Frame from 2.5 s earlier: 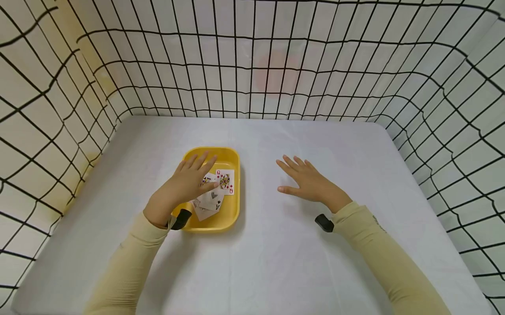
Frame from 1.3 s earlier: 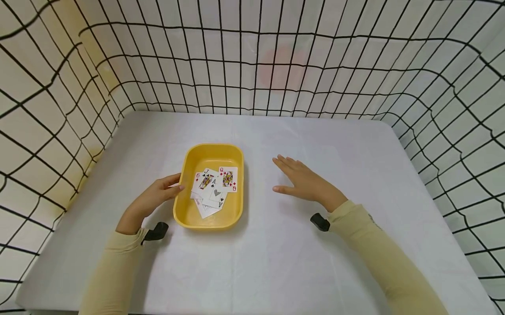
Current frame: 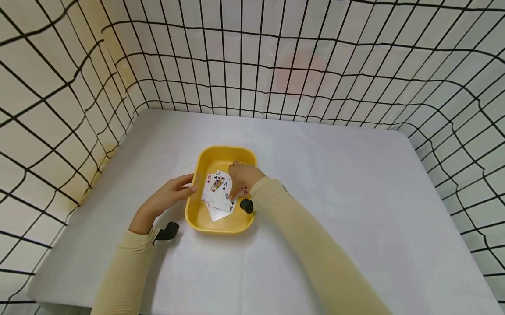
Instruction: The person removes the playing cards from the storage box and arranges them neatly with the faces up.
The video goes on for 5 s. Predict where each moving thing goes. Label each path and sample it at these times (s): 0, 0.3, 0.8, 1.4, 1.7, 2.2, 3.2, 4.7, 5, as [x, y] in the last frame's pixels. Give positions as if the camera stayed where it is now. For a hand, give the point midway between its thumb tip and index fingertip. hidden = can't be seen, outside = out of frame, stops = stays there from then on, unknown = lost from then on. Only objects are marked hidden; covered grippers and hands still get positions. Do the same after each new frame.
queen of diamonds card: [243, 190] [243, 190] [236, 187] [273, 166] [275, 179] stops
ace of spades card: [226, 197] [226, 197] [226, 197] [226, 197] [226, 197] [226, 197] [226, 197] [222, 179] [249, 167]
right hand: [234, 186] [237, 188] [232, 182] [271, 168] [274, 180] unknown

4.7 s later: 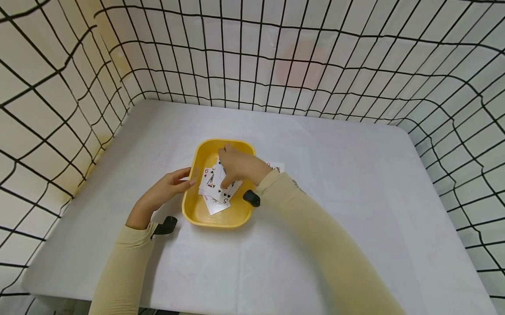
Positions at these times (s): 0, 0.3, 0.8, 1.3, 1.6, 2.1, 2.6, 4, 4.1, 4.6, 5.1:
ace of spades card: [220, 173] [247, 162] [291, 167] [295, 175] stops
five of spades card: [224, 192] [224, 192] [224, 192] [224, 192] [224, 192] [224, 192] [224, 192] [223, 194] [223, 195] [234, 164] [290, 162]
right hand: [224, 170] [248, 161] [289, 167] [294, 174] [294, 174] [280, 152] [230, 158] [221, 189] [222, 186] [236, 161] [288, 162]

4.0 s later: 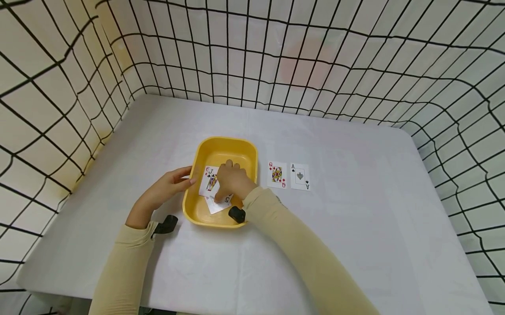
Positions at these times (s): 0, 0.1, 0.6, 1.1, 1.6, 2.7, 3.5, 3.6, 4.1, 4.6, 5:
five of spades card: [225, 194] [225, 195] [238, 164] [294, 163] [320, 177] stops
black jack card: [212, 182] [212, 182] [212, 182] [212, 182] [212, 182] [212, 182] [212, 182] [212, 182] [212, 181] [213, 179] [221, 168]
right hand: [223, 188] [224, 185] [240, 161] [291, 163] [320, 175] [296, 158] [214, 169] [211, 173] [217, 185] [219, 181] [225, 167]

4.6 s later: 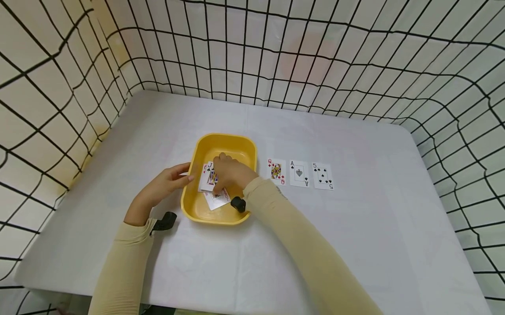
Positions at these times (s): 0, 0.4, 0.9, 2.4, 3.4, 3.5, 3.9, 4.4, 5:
black jack card: [211, 177] [220, 165] [270, 149] [344, 177] stops
six of diamonds card: [203, 177] [203, 177] [203, 177] [203, 177] [203, 177] [203, 177] [207, 177] [206, 179] [229, 157]
right hand: [218, 178] [224, 164] [275, 150] [343, 173] [220, 162] [214, 165] [212, 179] [212, 181] [231, 159]

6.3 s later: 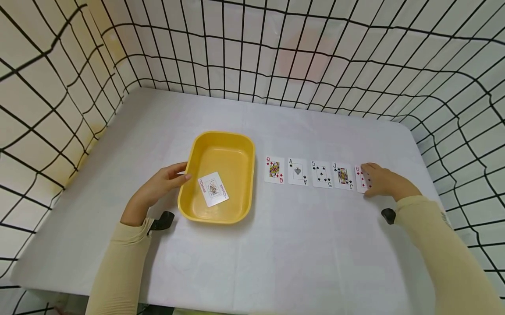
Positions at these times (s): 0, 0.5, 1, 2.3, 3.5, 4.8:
joker card: [213, 189] [213, 189] [213, 189] [205, 191] [206, 190] [273, 159]
right hand: [364, 180] [359, 171] [288, 155] [210, 191] [206, 192] [274, 157]

